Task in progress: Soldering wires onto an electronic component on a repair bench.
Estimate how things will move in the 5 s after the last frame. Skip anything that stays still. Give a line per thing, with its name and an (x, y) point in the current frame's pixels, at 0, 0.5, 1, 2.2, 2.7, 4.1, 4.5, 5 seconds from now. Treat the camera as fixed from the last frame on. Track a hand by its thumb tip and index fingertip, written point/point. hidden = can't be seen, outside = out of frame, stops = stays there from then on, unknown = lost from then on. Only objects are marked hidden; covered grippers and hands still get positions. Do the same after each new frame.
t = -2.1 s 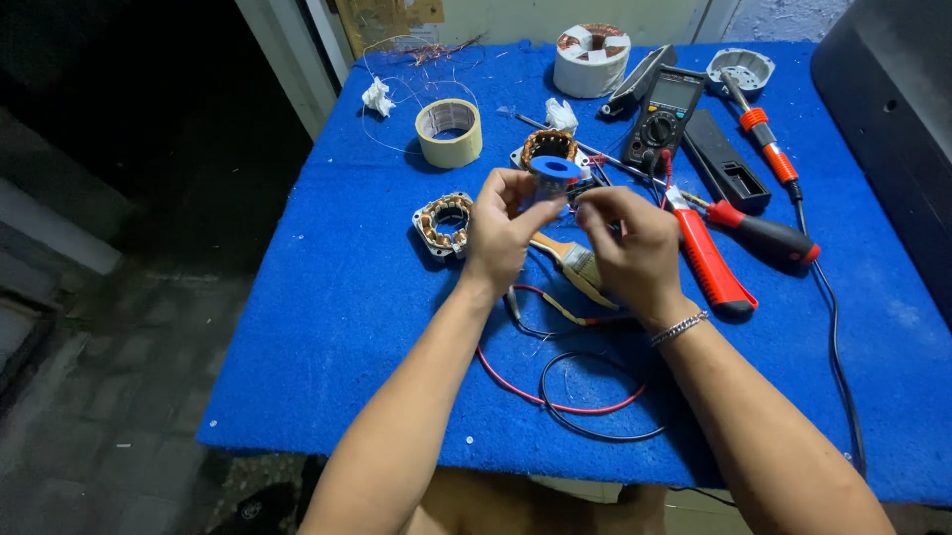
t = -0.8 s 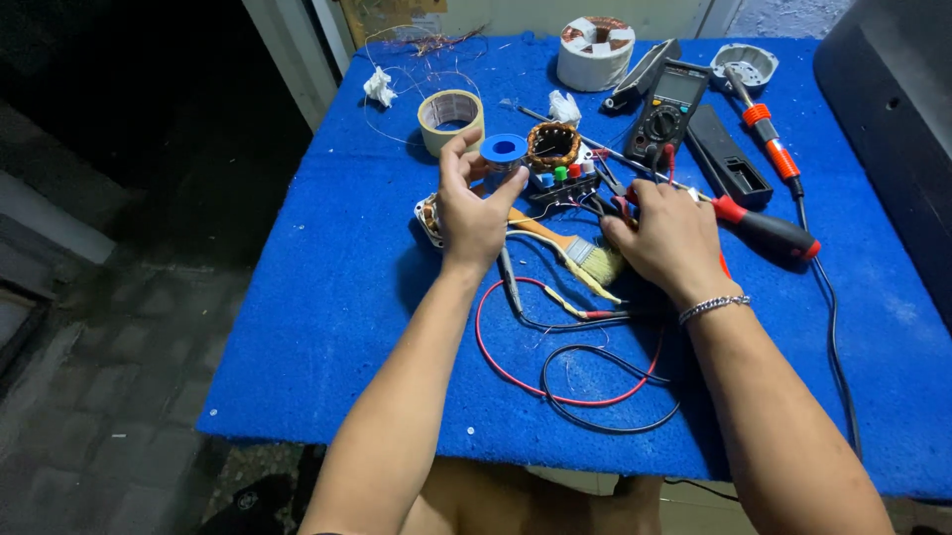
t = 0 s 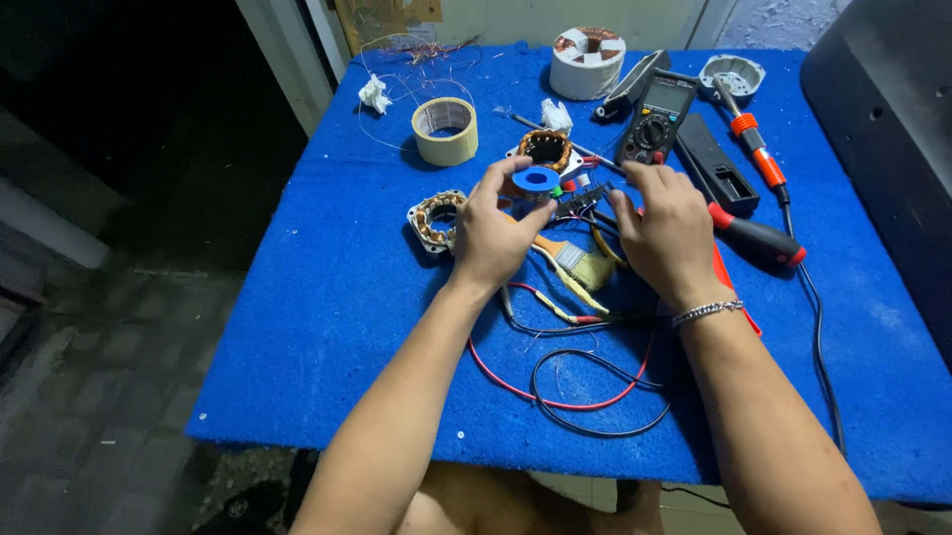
blue solder wire spool: (534, 189) (549, 218) (534, 219) (524, 216) stops
red-handled needle-nose pliers: hidden hidden hidden (633, 220) (633, 220) (594, 193) (596, 193) (605, 195)
left hand: (553, 202)/(528, 157) (559, 229)/(558, 183) (555, 216)/(541, 196) (561, 205)/(537, 178) (538, 191)/(533, 199) (539, 187)/(535, 184) (550, 196)/(546, 188) (551, 190)/(546, 184)
right hand: (614, 198)/(626, 173) (599, 195)/(610, 200) (588, 204)/(593, 202) (703, 160)/(693, 160) (652, 225)/(657, 220) (582, 209)/(606, 207) (583, 209)/(603, 208) (587, 211)/(610, 212)

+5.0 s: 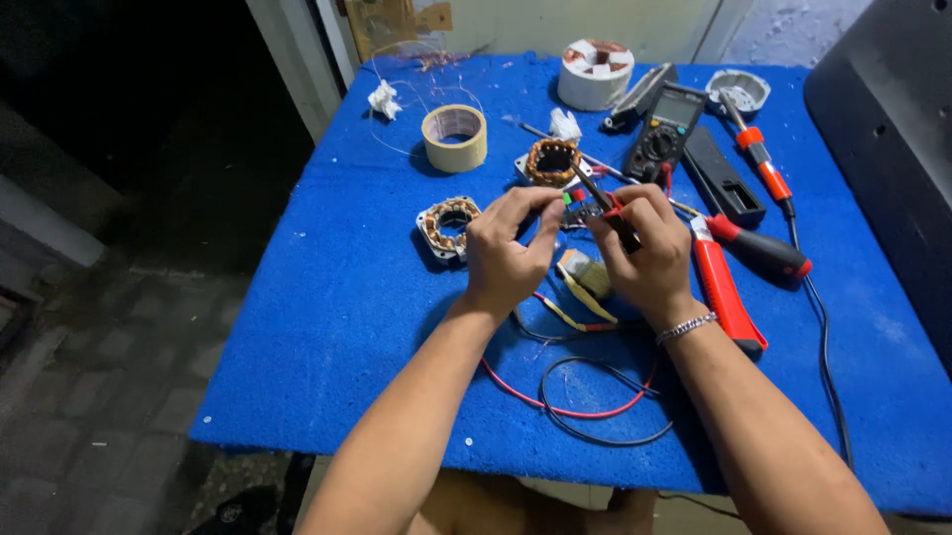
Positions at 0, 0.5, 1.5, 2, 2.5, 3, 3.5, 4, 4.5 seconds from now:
blue solder wire spool: (528, 226) (532, 228) (525, 227) (536, 237) (545, 242) stops
red-handled needle-nose pliers: (610, 210) (598, 211) (679, 184) (625, 224) hidden hidden hidden hidden hidden
left hand: (558, 204)/(554, 197) (563, 210)/(560, 199) (558, 208)/(561, 198) (565, 213)/(567, 204) (576, 226)/(577, 217) (580, 228)/(578, 220) (578, 226)/(573, 224) stops
right hand: (592, 224)/(614, 226) (588, 225)/(607, 226) (678, 176)/(677, 205) (612, 239)/(642, 227) (592, 221)/(597, 210) (590, 224)/(595, 218) (597, 217)/(605, 216) stops

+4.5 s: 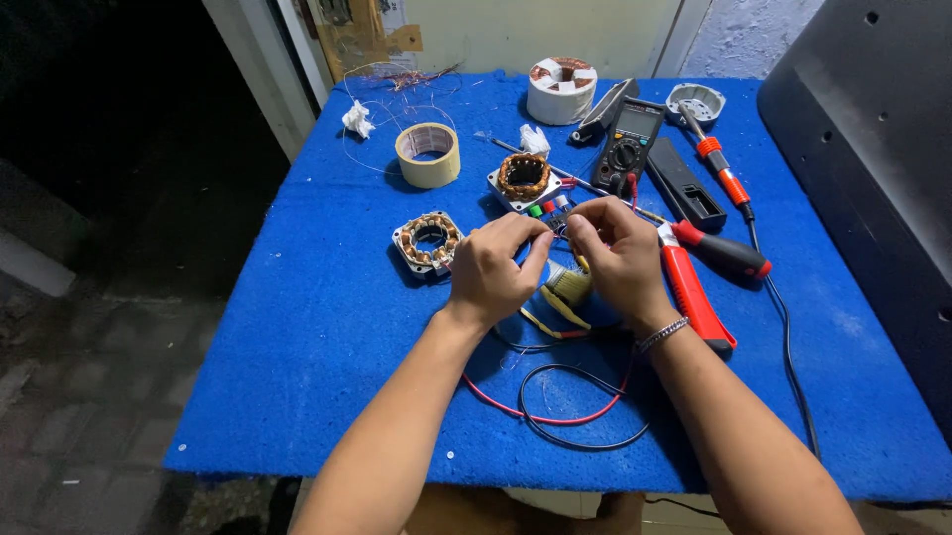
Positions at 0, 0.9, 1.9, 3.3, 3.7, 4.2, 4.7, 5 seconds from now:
right hand: (574, 220)/(575, 218) (603, 199)/(590, 200) (562, 235)/(562, 204) (566, 221)/(570, 216) (599, 201)/(604, 197) (555, 231)/(552, 226) (566, 218)/(566, 219) (632, 196)/(632, 193)

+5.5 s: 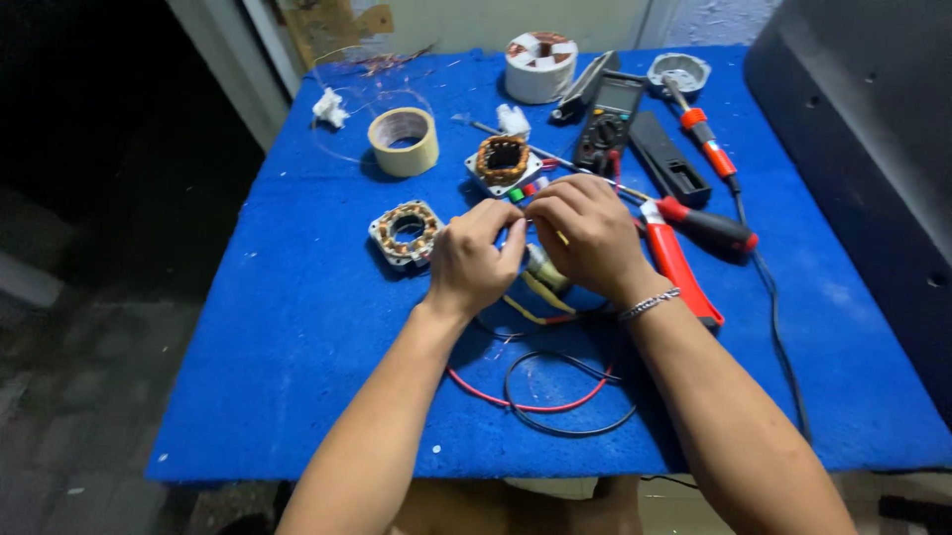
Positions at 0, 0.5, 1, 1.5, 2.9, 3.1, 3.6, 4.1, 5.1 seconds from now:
blue solder wire spool: (501, 238) hidden hidden hidden (445, 204) (447, 205) (455, 208) (470, 215) (492, 226)
switch block with coloured push buttons: (527, 193) (527, 193) (527, 193) (527, 193) (531, 206) (530, 204) (540, 211) (538, 222) (551, 188)
left hand: (521, 221)/(519, 220) (524, 223)/(518, 224) (521, 222)/(518, 220) (521, 224)/(519, 226) (437, 173)/(431, 167) (447, 177)/(441, 170) (454, 176)/(451, 170) (474, 184)/(472, 179) (506, 205)/(503, 193)
right hand: (534, 223)/(534, 212) (560, 205)/(559, 196) (534, 229)/(527, 215) (546, 214)/(542, 209) (568, 210)/(571, 190) (556, 241)/(573, 228) (566, 215)/(581, 211) (575, 231)/(559, 205) (575, 200)/(583, 147)

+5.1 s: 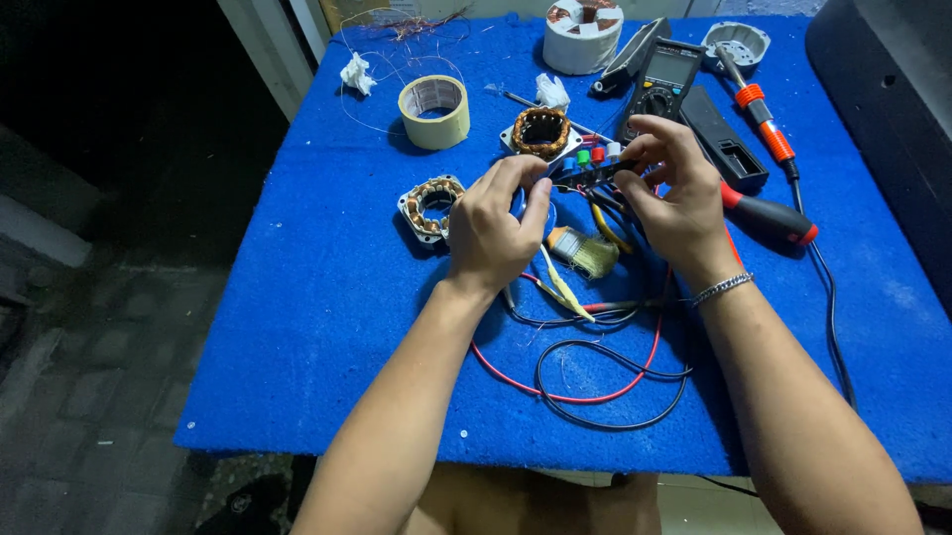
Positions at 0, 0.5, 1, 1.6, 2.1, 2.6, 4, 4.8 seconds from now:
switch block with coloured push buttons: (593, 165) (577, 196) (570, 197) (574, 187) (575, 193) (597, 162) (571, 186) (575, 187)
left hand: (545, 181)/(542, 168) (535, 173)/(528, 151) (536, 174)/(529, 153) (536, 177)/(529, 154) (540, 177)/(531, 153) (553, 193)/(552, 183) (547, 215)/(537, 168) (553, 217)/(542, 178)
right hand: (617, 180)/(631, 121) (620, 206)/(595, 176) (601, 220)/(580, 183) (610, 201)/(596, 167) (601, 217)/(588, 164) (608, 188)/(621, 141) (614, 179)/(595, 151) (617, 173)/(596, 155)

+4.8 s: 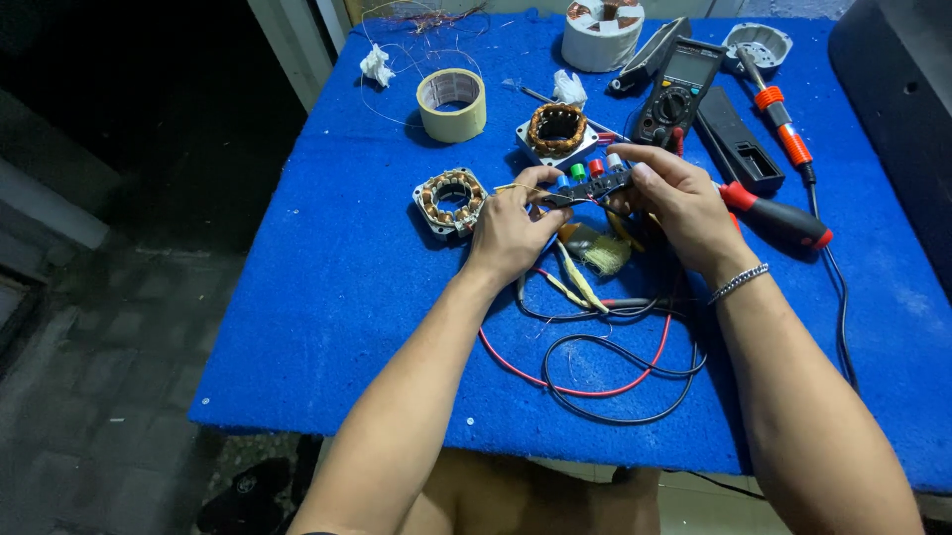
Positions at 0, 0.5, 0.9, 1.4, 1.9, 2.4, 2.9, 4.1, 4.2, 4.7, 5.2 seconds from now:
switch block with coloured push buttons: (589, 183) (589, 187) (589, 183) (588, 185) (595, 174) (592, 177) (601, 164) (590, 176) stops
left hand: (566, 212)/(557, 173) (566, 213)/(556, 169) (565, 212)/(557, 168) (563, 211)/(558, 168) (564, 216)/(555, 165) (561, 203)/(555, 156) (565, 221)/(550, 208) (584, 199)/(580, 202) (586, 203)/(580, 205) (586, 208)/(580, 207) (568, 194)/(564, 193)
right hand: (633, 170)/(611, 151) (630, 174)/(612, 163) (633, 169)/(613, 154) (630, 172)/(609, 156) (638, 165)/(620, 146) (631, 170)/(614, 150) (641, 162)/(634, 138) (597, 188)/(590, 189) (595, 187)/(591, 188) (626, 166)/(621, 169) (848, 88)/(778, 79)

